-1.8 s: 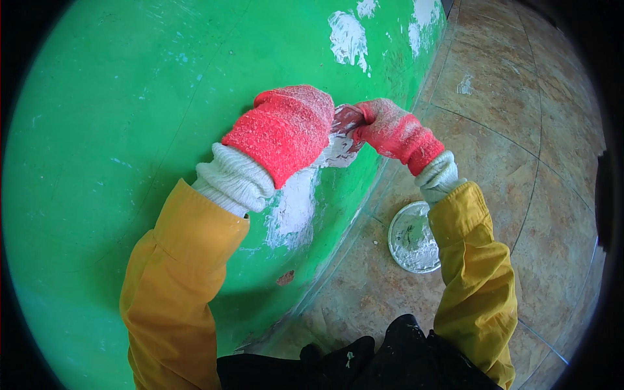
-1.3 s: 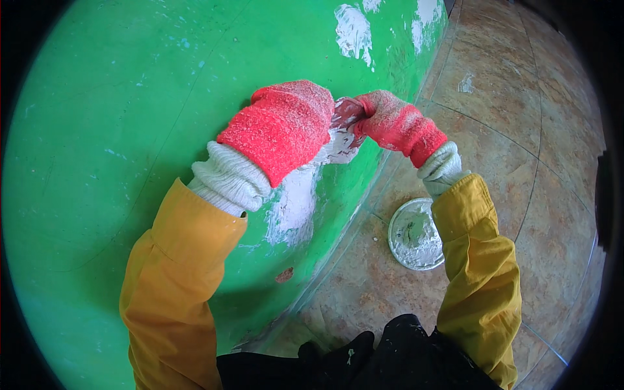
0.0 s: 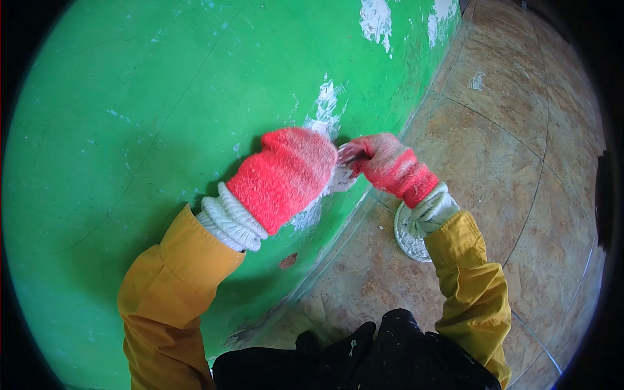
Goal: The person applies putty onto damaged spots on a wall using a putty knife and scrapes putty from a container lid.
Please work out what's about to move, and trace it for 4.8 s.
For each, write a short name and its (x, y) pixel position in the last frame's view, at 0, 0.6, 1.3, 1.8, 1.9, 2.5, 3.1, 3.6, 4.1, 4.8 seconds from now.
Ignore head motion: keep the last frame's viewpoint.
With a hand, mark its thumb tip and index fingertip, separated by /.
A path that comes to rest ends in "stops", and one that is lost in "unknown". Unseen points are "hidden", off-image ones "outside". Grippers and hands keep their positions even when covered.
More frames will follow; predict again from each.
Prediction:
wide red putty knife: (343, 168) (343, 242) (356, 167) (329, 221) (333, 229) (350, 208) (328, 222) (370, 202) (341, 212) (385, 183)
left hand: (322, 172)/(314, 164) (353, 300)/(358, 282) (363, 302)/(366, 290) (378, 279)/(381, 261) (381, 293)/(387, 279) (359, 301)/(373, 290) (363, 321)/(376, 315) (362, 309)/(376, 304) (364, 302)/(377, 294) (352, 322)/(362, 308)
right hand: (359, 167)/(342, 161) (365, 246)/(354, 232) (388, 175)/(376, 160) (361, 217)/(343, 209) (360, 230)/(348, 218) (361, 246)/(364, 226) (340, 264)/(337, 237) (390, 227)/(388, 209) (363, 247)/(353, 229) (409, 194)/(404, 176)

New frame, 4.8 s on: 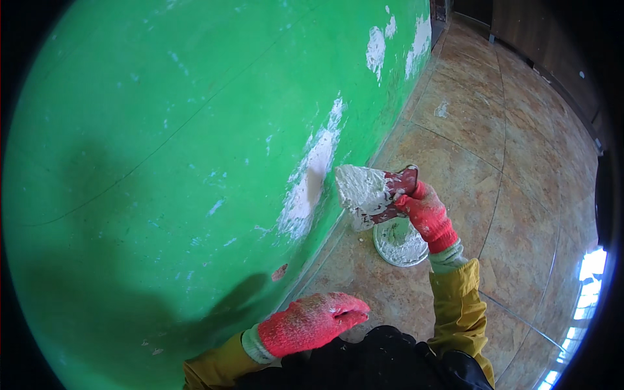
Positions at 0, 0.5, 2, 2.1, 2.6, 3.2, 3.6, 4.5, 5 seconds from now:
wide red putty knife: (372, 193) (338, 171) (314, 233) (327, 224) (317, 213) (305, 224) (307, 207) (356, 167) (372, 177)
left hand: (363, 318)/(367, 305) (371, 322)/(365, 316) (358, 333)/(353, 328) (353, 334)/(348, 329) (353, 330)/(350, 322) (365, 319)/(369, 303) (356, 327)/(357, 313) (358, 329)/(361, 316) (358, 320)/(357, 310)
right hand: (395, 201)/(389, 186) (356, 171)/(351, 160) (331, 233)/(325, 218) (338, 225)/(333, 207) (331, 220)/(322, 200) (322, 230)/(316, 216) (324, 216)/(317, 202) (377, 175)/(373, 163) (385, 194)/(382, 179)

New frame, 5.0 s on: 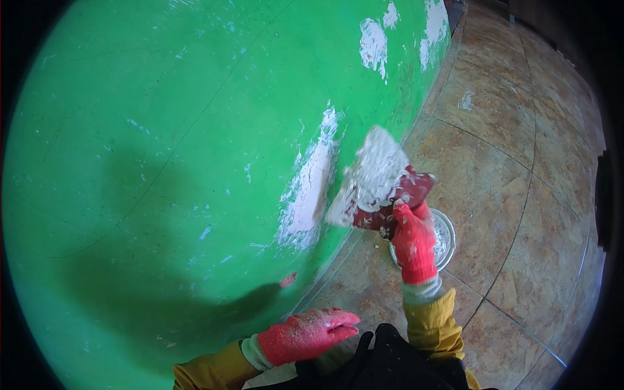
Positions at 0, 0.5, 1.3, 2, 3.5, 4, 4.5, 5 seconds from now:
wide red putty knife: (378, 185) (350, 180) (327, 171) (324, 239) (324, 231) (356, 170) (360, 171) (343, 198)
left hand: (354, 334)/(358, 322) (354, 251)/(365, 233) (316, 217)/(330, 201) (321, 274)/(335, 266) (353, 249)/(363, 245) (371, 200)/(385, 192) (377, 202)/(381, 187) (380, 211)/(385, 202)
right hand: (392, 204)/(390, 188) (358, 217)/(359, 188) (307, 217)/(330, 172) (316, 280)/(328, 246) (345, 272)/(332, 238) (369, 199)/(362, 171) (378, 200)/(362, 173) (365, 229)/(345, 205)

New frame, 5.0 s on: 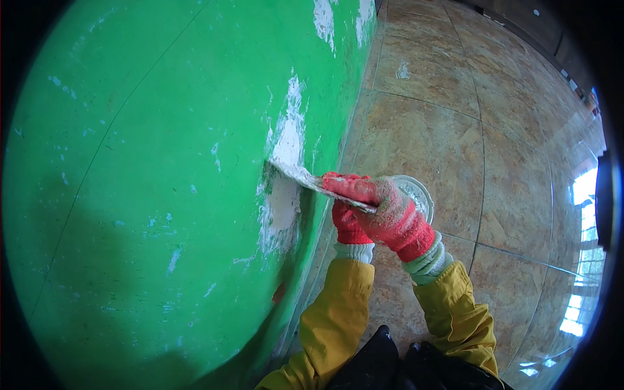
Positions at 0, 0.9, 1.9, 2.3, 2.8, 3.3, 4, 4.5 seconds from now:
wide red putty knife: (312, 183) (322, 193) (326, 198) (301, 238) (332, 152) (311, 186) (329, 150) (308, 231)
left hand: (351, 189)/(353, 178) (346, 221)/(343, 202) (339, 228)/(340, 211) (328, 251)/(335, 234) (341, 195)/(350, 174) (334, 205)/(342, 187) (335, 186)/(348, 167) (331, 254)/(337, 233)
right hand: (352, 207)/(326, 185) (353, 219)/(335, 198) (358, 228)/(338, 204) (341, 257)/(315, 236) (366, 179)/(344, 148) (350, 203)/(324, 185) (354, 170)/(342, 149) (342, 245)/(318, 230)

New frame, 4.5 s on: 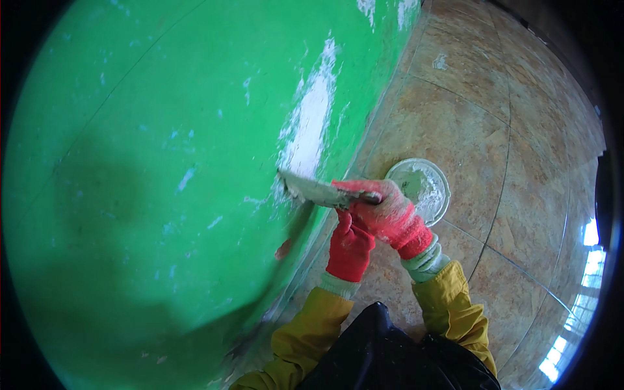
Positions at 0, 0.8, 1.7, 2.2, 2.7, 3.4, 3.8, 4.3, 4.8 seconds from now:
wide red putty knife: (325, 193) (324, 270) (460, 230) (447, 233) (466, 245) (449, 241) (460, 251) (460, 261) (459, 270)
round white lid with putty: (418, 192) (418, 192) (418, 192) (418, 205) (416, 239) (398, 253) (399, 263) (411, 288) (372, 278)
left hand: (343, 220)/(352, 202) (300, 293)/(307, 284) (383, 177)/(378, 178) (395, 184)/(389, 186) (374, 225)/(381, 220) (364, 242)/(372, 234) (373, 273)/(377, 255) (378, 317)/(381, 283) (346, 295)/(348, 263)
right hand: (356, 210)/(335, 191) (340, 282)/(338, 263) (474, 247)/(467, 238) (470, 245)/(463, 240) (459, 273)/(466, 260) (445, 267)/(448, 253) (455, 279)/(458, 266) (404, 305)/(419, 290) (448, 299)/(461, 282)

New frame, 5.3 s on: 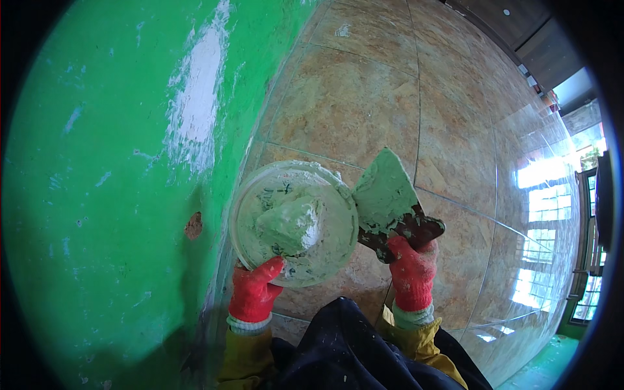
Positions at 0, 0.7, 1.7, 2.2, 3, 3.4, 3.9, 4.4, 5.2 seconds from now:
wide red putty knife: (392, 205) (386, 199) (417, 194) (398, 216) (398, 203) (389, 233) (405, 223) (412, 227) (411, 243)
round white lid with putty: (293, 223) (300, 230) (300, 245) (303, 236) (317, 252) (308, 247) (306, 237) (312, 231) (324, 234)
left hand: (280, 263)/(266, 224) (283, 267)/(274, 236) (261, 271)/(267, 241) (265, 260)/(267, 229) (275, 269)/(288, 237) (271, 261)/(281, 233) (263, 252)/(271, 232) (266, 235)/(275, 216) (293, 218)/(307, 211)
right hand: (393, 238)/(397, 221) (394, 234)/(396, 215) (436, 210)/(433, 185) (426, 220)/(414, 195) (431, 207)/(419, 187) (425, 231)/(413, 212) (429, 219)/(417, 192) (435, 219)/(418, 194) (428, 234)/(415, 219)

